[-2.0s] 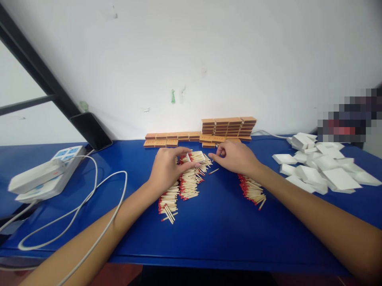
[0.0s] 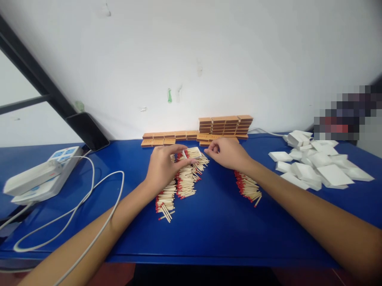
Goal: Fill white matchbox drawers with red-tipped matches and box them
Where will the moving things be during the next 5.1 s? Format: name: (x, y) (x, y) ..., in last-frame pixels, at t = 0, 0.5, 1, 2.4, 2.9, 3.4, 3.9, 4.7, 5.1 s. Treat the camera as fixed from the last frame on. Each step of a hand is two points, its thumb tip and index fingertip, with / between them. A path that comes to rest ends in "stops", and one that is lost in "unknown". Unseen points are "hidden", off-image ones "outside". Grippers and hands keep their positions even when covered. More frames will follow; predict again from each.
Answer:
white matchbox drawer: (192, 153) (192, 154) (192, 154) (197, 161) (197, 161) (198, 162) (197, 160) (193, 155) (192, 154)
orange matchbox sleeve: (234, 146) (234, 146) (234, 146) (234, 146) (234, 146) (234, 146) (234, 146) (234, 143) (209, 155)
left hand: (194, 157)/(189, 151) (194, 159)/(189, 151) (194, 160)/(188, 152) (200, 166)/(194, 158) (201, 167)/(196, 159) (202, 168)/(199, 160) (200, 166)/(195, 155) (194, 159)/(189, 151) (195, 160)/(189, 150)
right hand: (206, 152)/(212, 156) (209, 157)/(210, 160) (215, 158)/(217, 163) (201, 158)/(202, 161) (201, 159)/(202, 162) (200, 159)/(202, 161) (197, 157)/(199, 160) (237, 150)/(238, 144) (217, 162)/(213, 154)

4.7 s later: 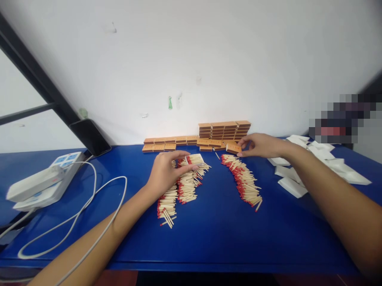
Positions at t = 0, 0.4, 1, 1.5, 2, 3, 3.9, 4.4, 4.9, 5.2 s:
white matchbox drawer: (195, 160) (194, 159) (193, 160) (188, 170) hidden hidden hidden hidden hidden hidden
orange matchbox sleeve: (234, 148) (210, 160) (207, 157) (197, 168) (190, 144) (178, 144) stops
white matchbox drawer: (278, 161) (278, 161) (278, 161) (278, 161) (278, 161) (278, 161) (266, 149) (209, 157) (186, 142) (187, 143)
left hand: (196, 164)/(191, 156) (196, 165)/(190, 155) (196, 167)/(191, 156) (204, 191)/(200, 157) (170, 141)/(166, 137) (154, 149)/(144, 146) (176, 149)/(174, 146) (207, 172)/(209, 157) (185, 152)/(181, 143) (186, 154)/(183, 145)
right hand: (238, 154)/(239, 149) (218, 167)/(214, 159) (213, 164)/(208, 153) (204, 174)/(195, 159) (192, 149)/(192, 145) (182, 147)/(186, 142) (252, 152)/(259, 146) (200, 162)/(204, 154) (210, 159)/(212, 161) (210, 165)/(209, 165)

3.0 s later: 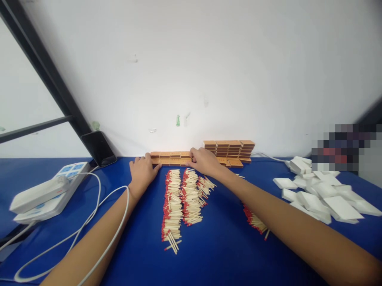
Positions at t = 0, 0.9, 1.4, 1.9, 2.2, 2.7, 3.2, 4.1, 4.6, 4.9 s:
white matchbox drawer: (285, 184) (274, 174) (224, 183) (200, 166) (201, 167) (201, 172) (214, 182) (206, 172) (203, 172) (202, 171)
red-tipped match: hidden hidden hidden hidden (212, 184) (215, 175) (207, 181) hidden hidden hidden
left hand: (160, 164)/(151, 160) (184, 166)/(182, 163) (216, 194)/(218, 178) (192, 171)/(189, 162) (194, 173)/(191, 163) (195, 177)/(191, 166) (209, 191)/(205, 177) (199, 177)/(194, 168) stops
right hand: (187, 163)/(192, 158) (259, 173)/(265, 167) (208, 183)/(211, 174) (217, 178)/(218, 180) (216, 184)/(215, 184) (220, 177)/(222, 181) (214, 183)/(213, 186) (213, 179)/(213, 181) (217, 180)/(217, 184) (216, 178)/(215, 181)

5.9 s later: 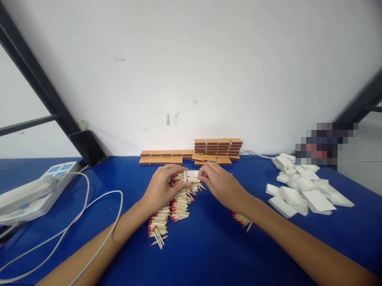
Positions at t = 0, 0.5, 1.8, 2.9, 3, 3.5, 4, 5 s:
white matchbox drawer: (192, 176) (183, 168) (185, 171) (185, 172) (184, 172) (183, 171) (184, 171) (188, 171)
left hand: (191, 183)/(189, 170) (183, 174)/(179, 165) (186, 176)/(182, 167) (186, 177)/(182, 168) (185, 177)/(182, 167) (185, 176)/(181, 166) (185, 177)/(181, 167) (189, 178)/(184, 168)
right hand: (201, 174)/(201, 179) (205, 177)/(204, 179) (203, 179)/(204, 182) (204, 177)/(205, 180) (204, 176)/(205, 179) (200, 180)/(201, 182) (207, 178)/(209, 182) (205, 171)/(205, 175)

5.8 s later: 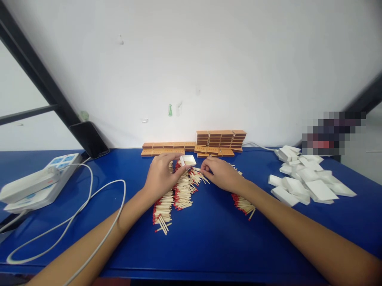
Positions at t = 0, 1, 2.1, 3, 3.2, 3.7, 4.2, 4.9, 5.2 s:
white matchbox drawer: (188, 160) (188, 162) (186, 160) (194, 166) (187, 161) (188, 162) (196, 174) (190, 161) (191, 162)
left hand: (189, 166)/(184, 157) (189, 166)/(185, 158) (185, 165)/(181, 157) (195, 171)/(190, 162) (188, 165)/(184, 158) (189, 167)/(184, 158) (198, 180)/(195, 169) (192, 167)/(187, 158) (192, 168)/(187, 159)
right hand: (202, 170)/(203, 172) (201, 169)/(202, 172) (200, 167)/(202, 169) (202, 162)/(202, 166) (203, 171)/(208, 172) (207, 179)/(211, 182) (206, 172)/(209, 175) (207, 175)/(211, 176) (209, 179)/(212, 183)

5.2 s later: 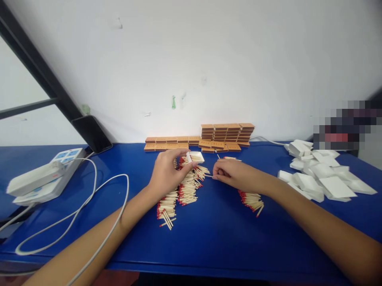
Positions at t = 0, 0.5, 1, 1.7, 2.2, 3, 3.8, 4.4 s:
white matchbox drawer: (195, 157) (204, 170) (198, 161) (194, 158) (194, 159) (195, 161) (194, 161) (197, 164)
red-tipped match: (210, 176) (205, 168) hidden hidden hidden hidden hidden hidden
left hand: (197, 163)/(191, 154) (206, 176)/(203, 165) (200, 167)/(195, 156) (197, 163)/(191, 155) (197, 163)/(191, 155) (197, 165)/(192, 155) (197, 165)/(192, 157) (200, 170)/(194, 159)
right hand: (214, 174)/(217, 178) (212, 167)/(213, 172) (213, 163)/(214, 166) (213, 171)/(214, 175) (210, 173)/(210, 174) (209, 172)/(208, 174) (216, 168)/(218, 171) (219, 167)/(221, 170)

